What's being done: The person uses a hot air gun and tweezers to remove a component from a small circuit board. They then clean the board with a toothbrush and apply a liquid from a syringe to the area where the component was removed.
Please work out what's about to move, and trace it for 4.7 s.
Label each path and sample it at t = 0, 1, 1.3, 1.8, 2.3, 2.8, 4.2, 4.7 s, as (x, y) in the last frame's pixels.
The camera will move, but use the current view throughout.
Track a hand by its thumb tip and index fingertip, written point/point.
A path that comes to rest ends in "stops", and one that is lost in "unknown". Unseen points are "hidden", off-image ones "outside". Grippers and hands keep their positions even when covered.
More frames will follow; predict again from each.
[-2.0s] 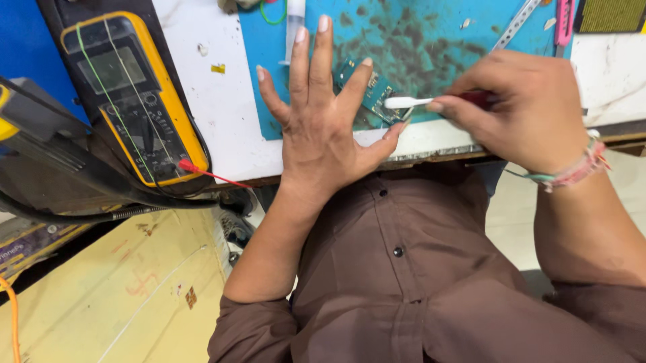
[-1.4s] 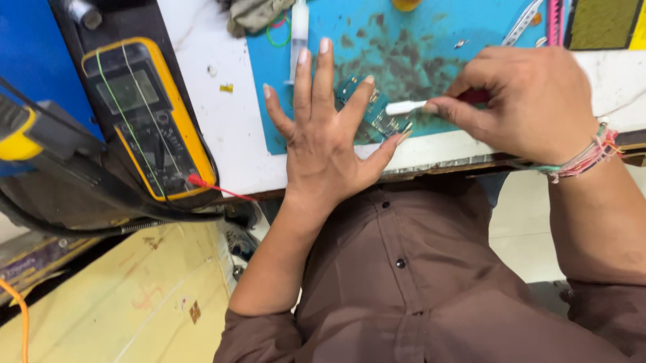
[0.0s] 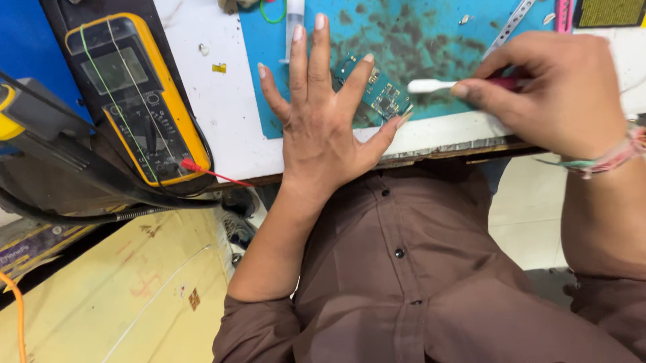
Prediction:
red and white toothbrush: (497, 85) (564, 24) (578, 6) hidden hidden hidden hidden hidden
small green circuit board: (373, 89) (377, 95) (373, 96) (381, 94) (381, 90) (388, 92) stops
metal tweezers: (512, 24) (512, 24) (512, 24) (493, 21) (493, 11) (488, 47) (448, 79) (452, 79)
tiny black chip: (386, 103) (386, 103) (386, 103) (386, 103) (386, 103) (386, 103) (401, 96) (402, 94)
left hand: (402, 118)/(369, 65) (384, 134)/(374, 62) (377, 124)/(369, 64) (373, 118)/(363, 62) (371, 116)/(365, 58) (387, 115)/(374, 82) (392, 111)/(374, 86) (390, 109)/(373, 83)
right hand: (458, 91)/(480, 81) (495, 51)/(507, 43) (539, 46)/(517, 25) (539, 31)/(523, 23) (511, 57)/(515, 41) (440, 92)/(454, 78) (413, 114)/(423, 99) (417, 117)/(428, 102)

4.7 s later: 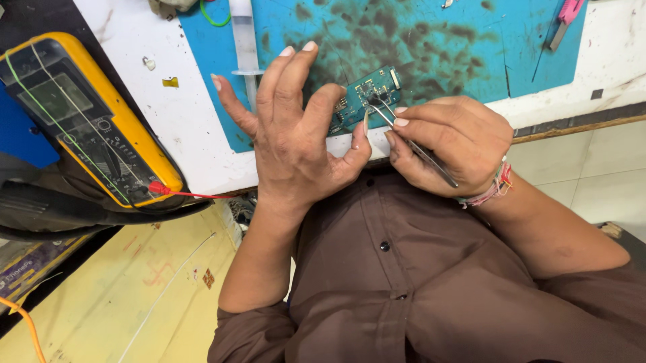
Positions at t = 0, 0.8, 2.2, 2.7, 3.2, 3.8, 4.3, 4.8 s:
metal tweezers: (413, 142) (420, 142) (393, 147) (389, 145) (390, 143) (393, 146) (393, 144) (388, 146)
tiny black chip: (376, 100) (377, 97) (359, 107) (358, 106) (358, 107) (356, 107) (355, 107) (349, 111)
left hand: (361, 123)/(339, 94) (350, 127)/(333, 113) stops
right hand: (391, 133)/(401, 121) (401, 125)/(415, 119) (383, 132)/(385, 124) (382, 130)/(379, 123) (385, 126)/(382, 120) (384, 125)/(386, 121) (386, 124)/(386, 121) (380, 130)/(383, 124)

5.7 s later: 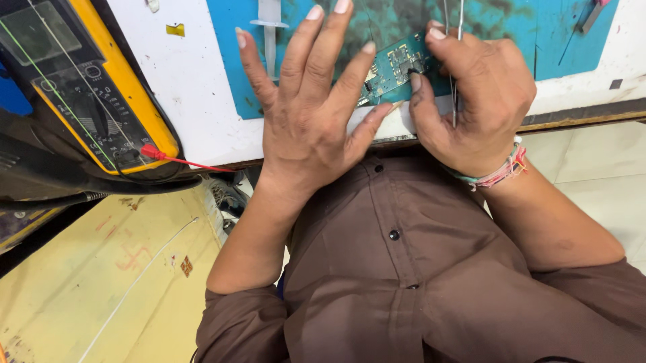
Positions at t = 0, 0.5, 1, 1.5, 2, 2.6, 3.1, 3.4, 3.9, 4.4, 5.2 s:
small green circuit board: (394, 71) (392, 70) (393, 69) (394, 68) (394, 71) (397, 78) (398, 80) (398, 80) (396, 74) (396, 74) (390, 99)
metal tweezers: (455, 61) (457, 61) (456, 61) (456, 63) (464, 60) (467, 60) (468, 62) (467, 63) (461, 62) (460, 59) (453, 128)
left hand: (382, 106)/(368, 56) (383, 98)/(372, 56) (381, 93)/(369, 56) (379, 90)/(369, 55) (378, 98)/(368, 54) (383, 96)/(377, 77) (381, 98)/(378, 82) (380, 99)/(379, 80) (382, 98)/(377, 64) (383, 95)/(377, 63) (377, 120)/(359, 81)
right hand: (429, 78)/(440, 42) (420, 89)/(440, 46) (419, 85)/(438, 46) (419, 81)/(438, 47) (435, 84)/(446, 45) (421, 80)/(444, 51) (419, 80)/(447, 52) (419, 80)/(445, 53) (422, 80)/(442, 50) (422, 79)/(443, 47) (435, 122)/(452, 91)

